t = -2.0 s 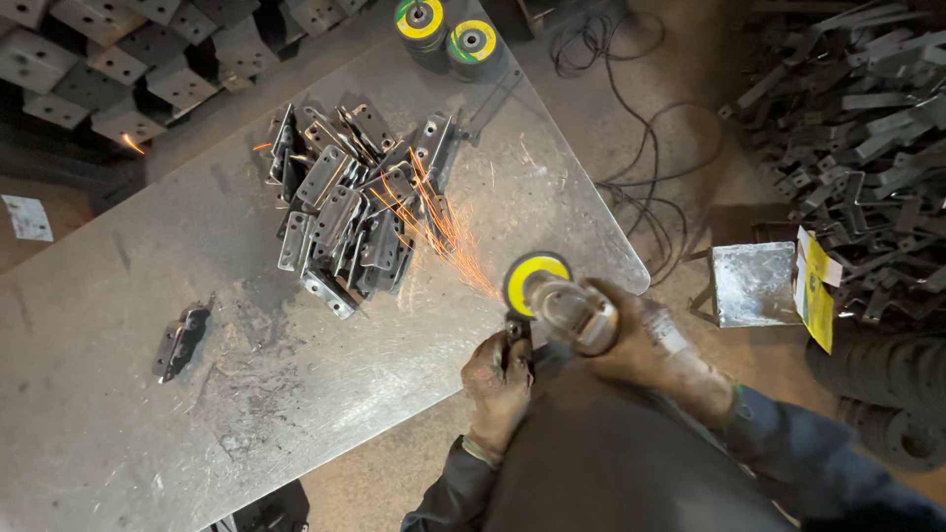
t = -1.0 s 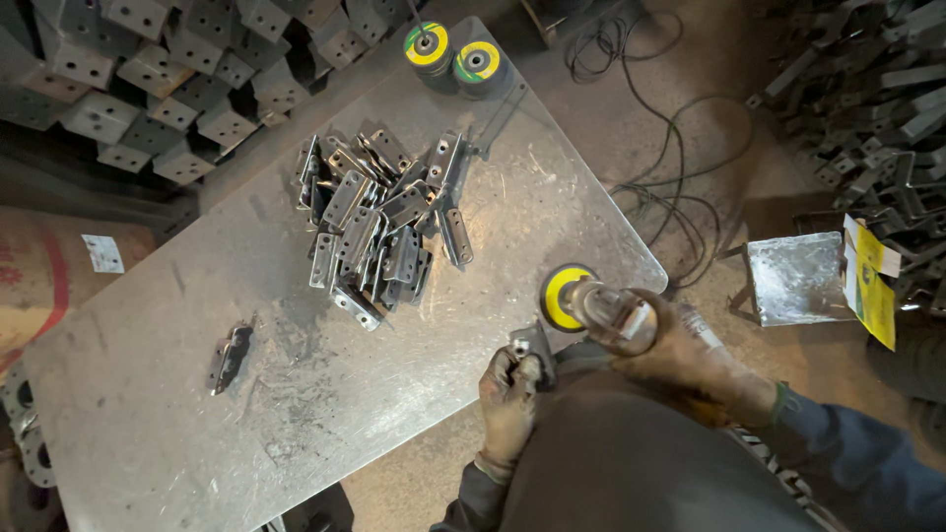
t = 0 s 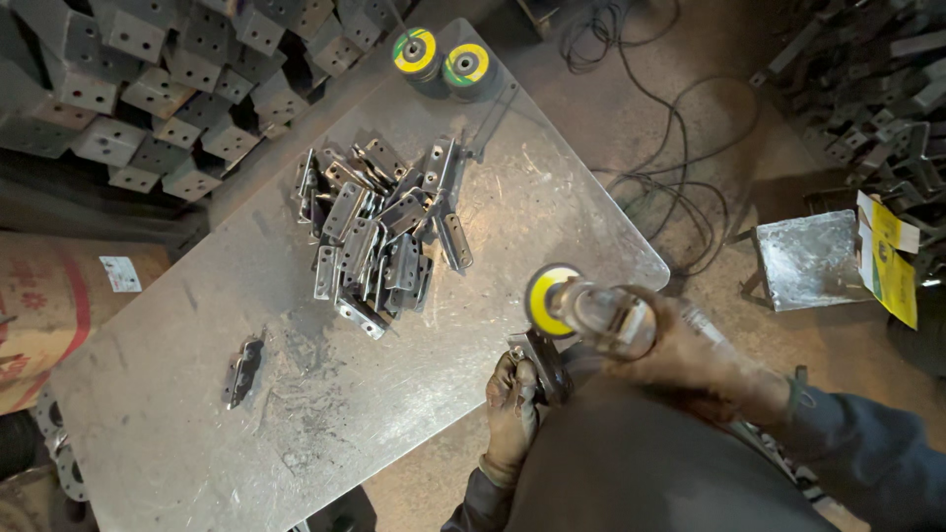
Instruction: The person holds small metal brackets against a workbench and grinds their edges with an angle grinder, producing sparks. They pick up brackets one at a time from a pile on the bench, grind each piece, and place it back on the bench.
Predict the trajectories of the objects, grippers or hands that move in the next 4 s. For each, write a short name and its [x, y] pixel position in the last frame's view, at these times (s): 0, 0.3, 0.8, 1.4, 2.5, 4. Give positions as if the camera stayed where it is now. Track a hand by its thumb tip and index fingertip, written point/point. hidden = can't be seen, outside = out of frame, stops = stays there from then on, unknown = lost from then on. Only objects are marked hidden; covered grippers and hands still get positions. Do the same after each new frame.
angle grinder with yellow disc: [596, 313] [594, 315] [612, 320] [592, 321] [617, 323] [620, 326]
small metal angle bracket with holes: [541, 365] [542, 365] [522, 354] [529, 363] [533, 370] [531, 378]
left hand: [527, 367]/[538, 361] [540, 375]/[539, 368] [522, 364]/[510, 348] [532, 379]/[521, 352] [526, 385]/[526, 362] [512, 375]/[531, 374]
right hand: [610, 373]/[604, 295] [611, 369]/[614, 291] [627, 373]/[639, 288] [610, 377]/[596, 294] [634, 379]/[617, 327] [635, 376]/[612, 347]

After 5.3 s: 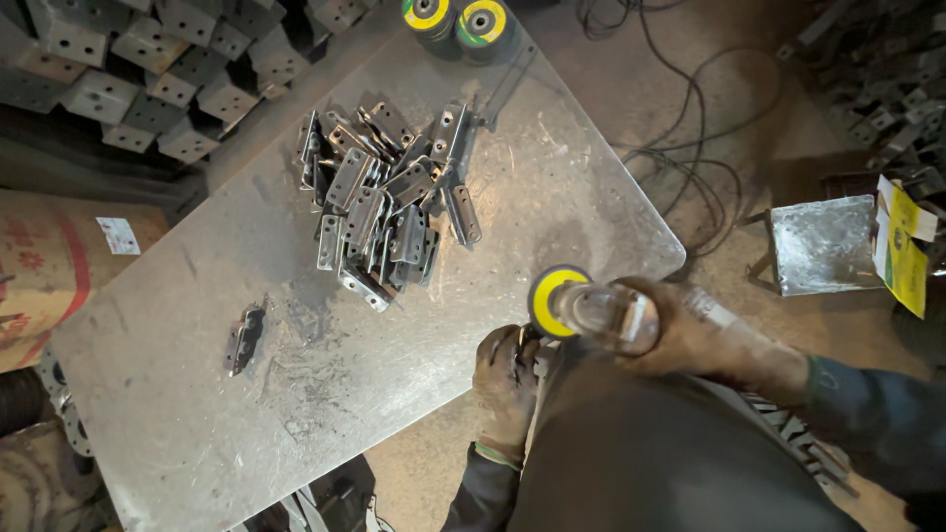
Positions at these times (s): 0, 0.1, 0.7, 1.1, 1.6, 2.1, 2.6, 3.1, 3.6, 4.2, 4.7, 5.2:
angle grinder with yellow disc: [600, 312] [592, 318] [629, 302] [651, 291] [662, 295] [636, 304] [636, 303] [634, 304] [641, 302] [650, 295] [662, 285] [591, 237]
small metal angle bracket with holes: [525, 349] [532, 359] [541, 349] [530, 339] [515, 318] [539, 322] [542, 331] [550, 350] [550, 354] [538, 340] [515, 313] [508, 315]
left hand: [526, 344]/[517, 329] [527, 355]/[524, 332] [537, 376]/[525, 344] [516, 354]/[505, 337] [513, 349]/[503, 319] [539, 335]/[534, 327] [534, 351]/[527, 337] [543, 354]/[549, 354] [527, 349]/[545, 357] [536, 342]/[545, 345] [532, 329]/[536, 329] [679, 340]/[673, 314]
right hand: [613, 364]/[606, 276] [612, 365]/[607, 289] [641, 343]/[622, 309] [657, 341]/[633, 297] [662, 344]/[646, 304] [651, 360]/[637, 296] [643, 354]/[633, 309] [651, 358]/[625, 316] [645, 355]/[625, 305] [657, 348]/[636, 310] [663, 334]/[645, 290] [588, 288]/[575, 252]

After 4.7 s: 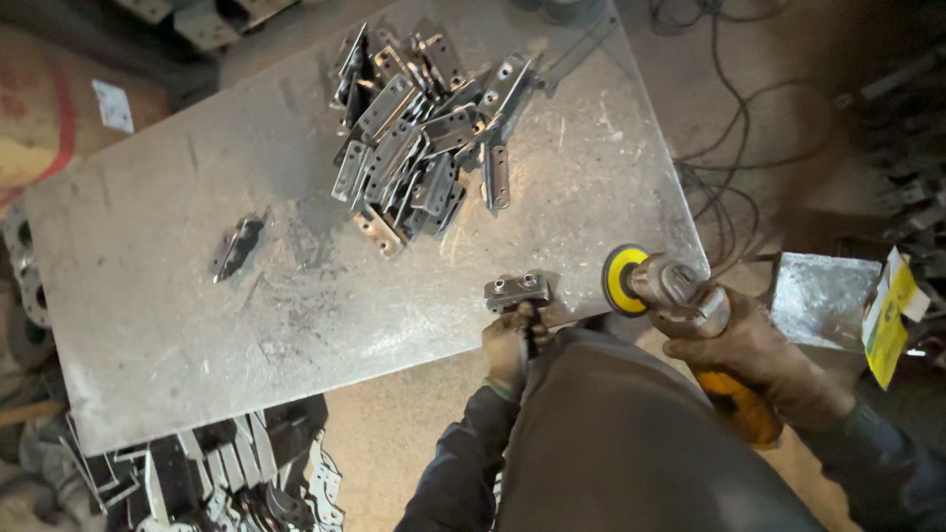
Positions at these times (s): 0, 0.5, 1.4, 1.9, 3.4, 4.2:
angle grinder with yellow disc: [680, 301] [620, 236] [603, 250] [611, 257] [698, 334] [709, 336]
left hand: [527, 312]/[531, 313] [677, 358]/[676, 332] [643, 314]/[653, 286] [640, 347]/[645, 308] [517, 283]/[503, 290] [510, 311]/[517, 308]
right hand: [669, 349]/[659, 302] [607, 287]/[602, 248] [632, 346]/[628, 270] [588, 331]/[610, 252] [663, 373]/[683, 317] [670, 370]/[691, 320]

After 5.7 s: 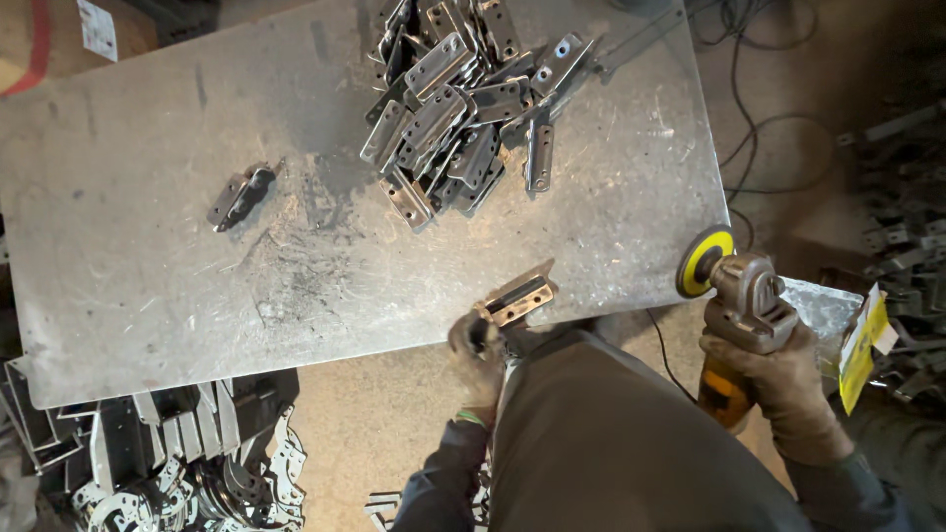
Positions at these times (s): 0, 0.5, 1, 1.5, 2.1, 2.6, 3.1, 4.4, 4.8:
angle grinder with yellow disc: [745, 307] [734, 295] [739, 289] [742, 282] [741, 270] [734, 247] [653, 211] [705, 244] [724, 291]
small metal angle bracket with holes: [517, 300] [520, 300] [519, 289] [531, 300] [532, 245] [571, 266] hidden [501, 231] [480, 176]
left hand: [495, 326]/[469, 311] [491, 308]/[489, 303] [488, 309]/[494, 306] [514, 312]/[493, 281] [508, 245]/[509, 251] [570, 254]/[574, 235] [687, 309]/[670, 259] [524, 193]/[540, 210] [466, 135]/[499, 148]
right hand: [709, 345]/[724, 298] [702, 335]/[714, 283] [707, 333]/[714, 288] [711, 324]/[720, 274] [712, 308]/[722, 273] [712, 286]/[718, 244] [647, 260]/[648, 221] [675, 282]/[684, 237] [682, 319]/[703, 246]

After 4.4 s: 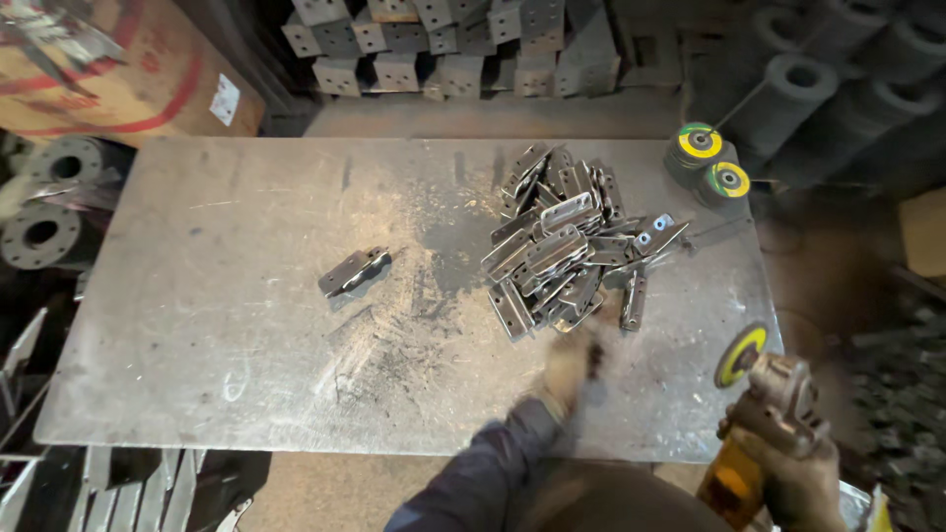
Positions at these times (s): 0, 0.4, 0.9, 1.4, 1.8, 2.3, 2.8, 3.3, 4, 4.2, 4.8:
angle grinder with yellow disc: [772, 409] [794, 459] [786, 447] [783, 443] [789, 450] [785, 450] [783, 438] [775, 451] [780, 442] [795, 443] [803, 446]
small metal angle bracket with holes: [590, 356] [567, 305] [542, 320] [538, 340] [540, 340] [542, 339] [557, 307] hidden hidden hidden hidden
small metal angle bracket with holes: [350, 272] [350, 272] [350, 272] [350, 272] [350, 272] [350, 272] [350, 272] [351, 274] [565, 408] [581, 403] [603, 413]
left hand: [599, 325]/[608, 344] [545, 264]/[573, 281] [529, 333]/[526, 324] [522, 330]/[528, 347] [527, 338]/[531, 359] [534, 341]/[531, 356] [560, 287]/[573, 302] [356, 299]/[358, 269] [543, 415]/[549, 418] [569, 417]/[570, 425] [575, 424]/[553, 401]
right hand: [741, 440]/[749, 398] [753, 480]/[769, 411] [748, 474]/[771, 415] [742, 471]/[767, 416] [749, 474]/[771, 428] [743, 476]/[771, 419] [746, 443]/[760, 398] [737, 467]/[758, 414] [745, 475]/[763, 435] [763, 476]/[779, 433] [782, 485]/[780, 437]

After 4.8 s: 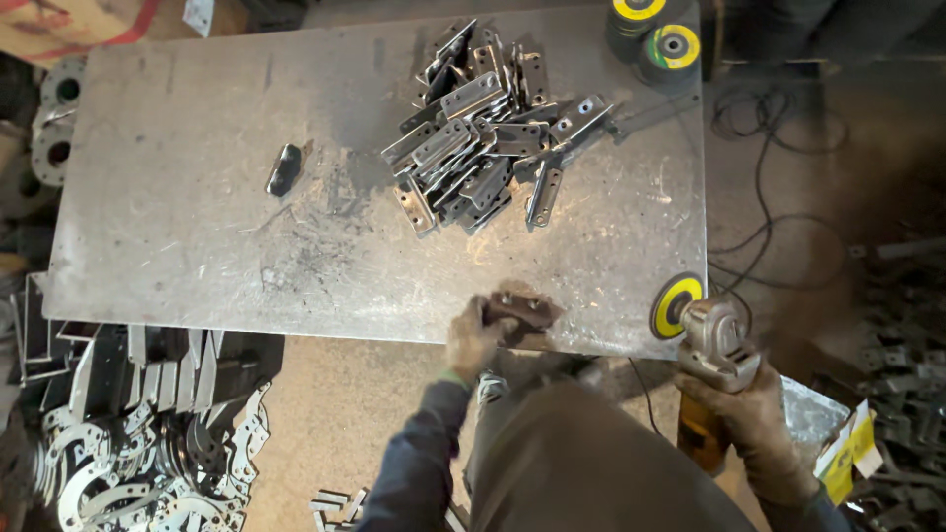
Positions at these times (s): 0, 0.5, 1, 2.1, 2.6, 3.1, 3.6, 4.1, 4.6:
angle grinder with yellow disc: [714, 347] [674, 348] [596, 351] [579, 330] [545, 325] [534, 333] [585, 317] [595, 343] [610, 350]
small metal angle bracket with holes: [520, 312] [520, 342] [523, 344] [528, 342] [516, 343] [513, 347] [513, 349] [507, 349] [515, 362]
left hand: [509, 324]/[491, 303] [509, 356]/[506, 353] [522, 353]/[513, 348] [525, 355]/[521, 355] [523, 351]/[518, 350] [520, 351]/[519, 350] [510, 357]/[512, 344] [500, 348]/[519, 340] [513, 357]/[527, 344]
right hand: [683, 382]/[695, 338] [651, 387]/[664, 353] [596, 397]/[622, 337] [570, 374]/[603, 315] [549, 371]/[567, 310] [545, 367]/[561, 314] [575, 365]/[609, 303] [588, 396]/[618, 333] [598, 402]/[629, 342]

